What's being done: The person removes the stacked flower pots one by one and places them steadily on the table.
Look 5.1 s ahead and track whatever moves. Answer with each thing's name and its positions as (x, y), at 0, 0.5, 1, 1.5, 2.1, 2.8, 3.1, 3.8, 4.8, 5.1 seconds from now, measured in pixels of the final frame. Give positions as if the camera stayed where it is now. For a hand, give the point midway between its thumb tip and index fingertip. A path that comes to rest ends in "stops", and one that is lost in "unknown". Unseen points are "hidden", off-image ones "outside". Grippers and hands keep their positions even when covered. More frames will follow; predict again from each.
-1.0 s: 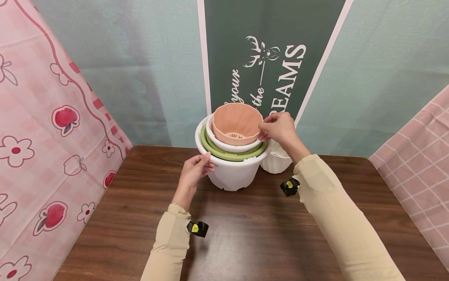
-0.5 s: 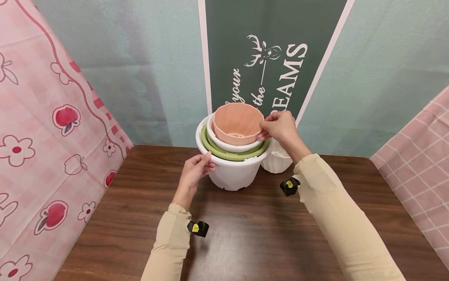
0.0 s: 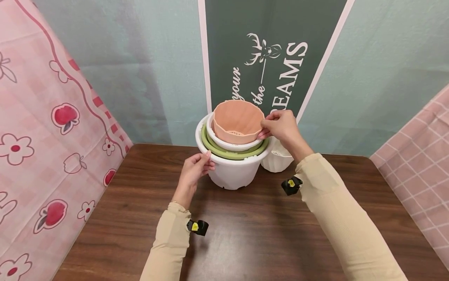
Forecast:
peach ribbed flower pot: (238, 123) (239, 120) (240, 118) (242, 115) (245, 111) (251, 108) (255, 108) (267, 108) (293, 110) (301, 113)
right hand: (267, 123) (269, 118) (272, 115) (274, 111) (280, 107) (289, 101) (292, 99) (306, 99) (336, 104) (343, 107)

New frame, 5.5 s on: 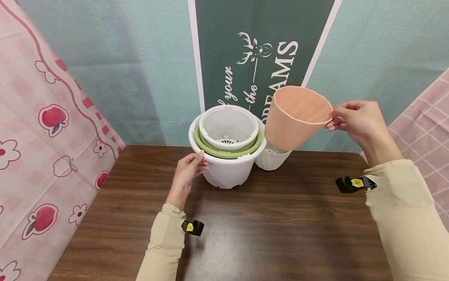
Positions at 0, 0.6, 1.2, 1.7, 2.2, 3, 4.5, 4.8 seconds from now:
peach ribbed flower pot: (297, 118) (302, 122) (312, 129) (322, 134) (329, 140) (322, 152) (315, 161) (313, 160)
right hand: (336, 111) (341, 116) (353, 124) (364, 131) (369, 140) (359, 153) (346, 164) (345, 162)

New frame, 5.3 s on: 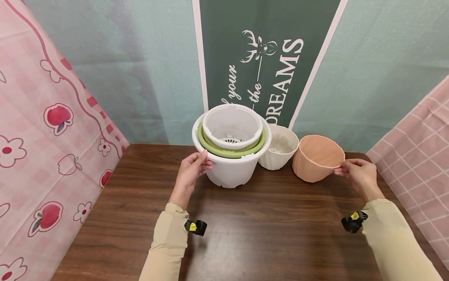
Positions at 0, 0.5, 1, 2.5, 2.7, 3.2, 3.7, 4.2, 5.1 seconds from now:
right hand: (349, 161) (349, 160) (348, 164) (343, 158) (343, 157) (339, 155) (329, 152) (319, 150) (299, 146)

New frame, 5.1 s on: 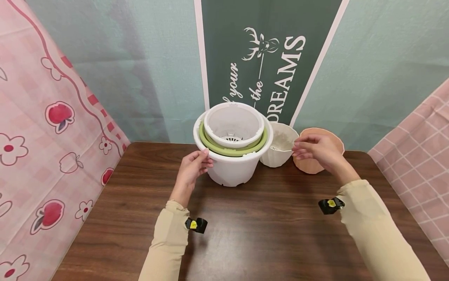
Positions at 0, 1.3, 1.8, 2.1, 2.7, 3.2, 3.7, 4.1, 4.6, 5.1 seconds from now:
right hand: (301, 144) (279, 135) (274, 134) (271, 133) (266, 131) stops

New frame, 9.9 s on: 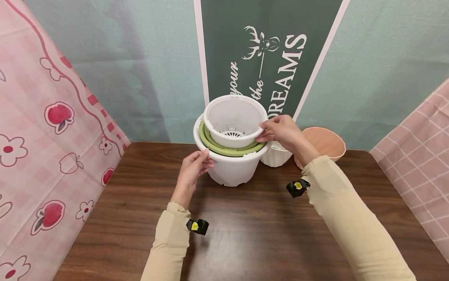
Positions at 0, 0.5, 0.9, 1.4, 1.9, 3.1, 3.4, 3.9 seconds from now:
small white round-rimmed flower pot: (235, 121) (236, 119) (237, 118) (237, 118) (238, 115) (239, 112) (239, 112) (241, 109)
right hand: (264, 126) (266, 123) (267, 121) (268, 121) (270, 117) (273, 113) (273, 112) (277, 108)

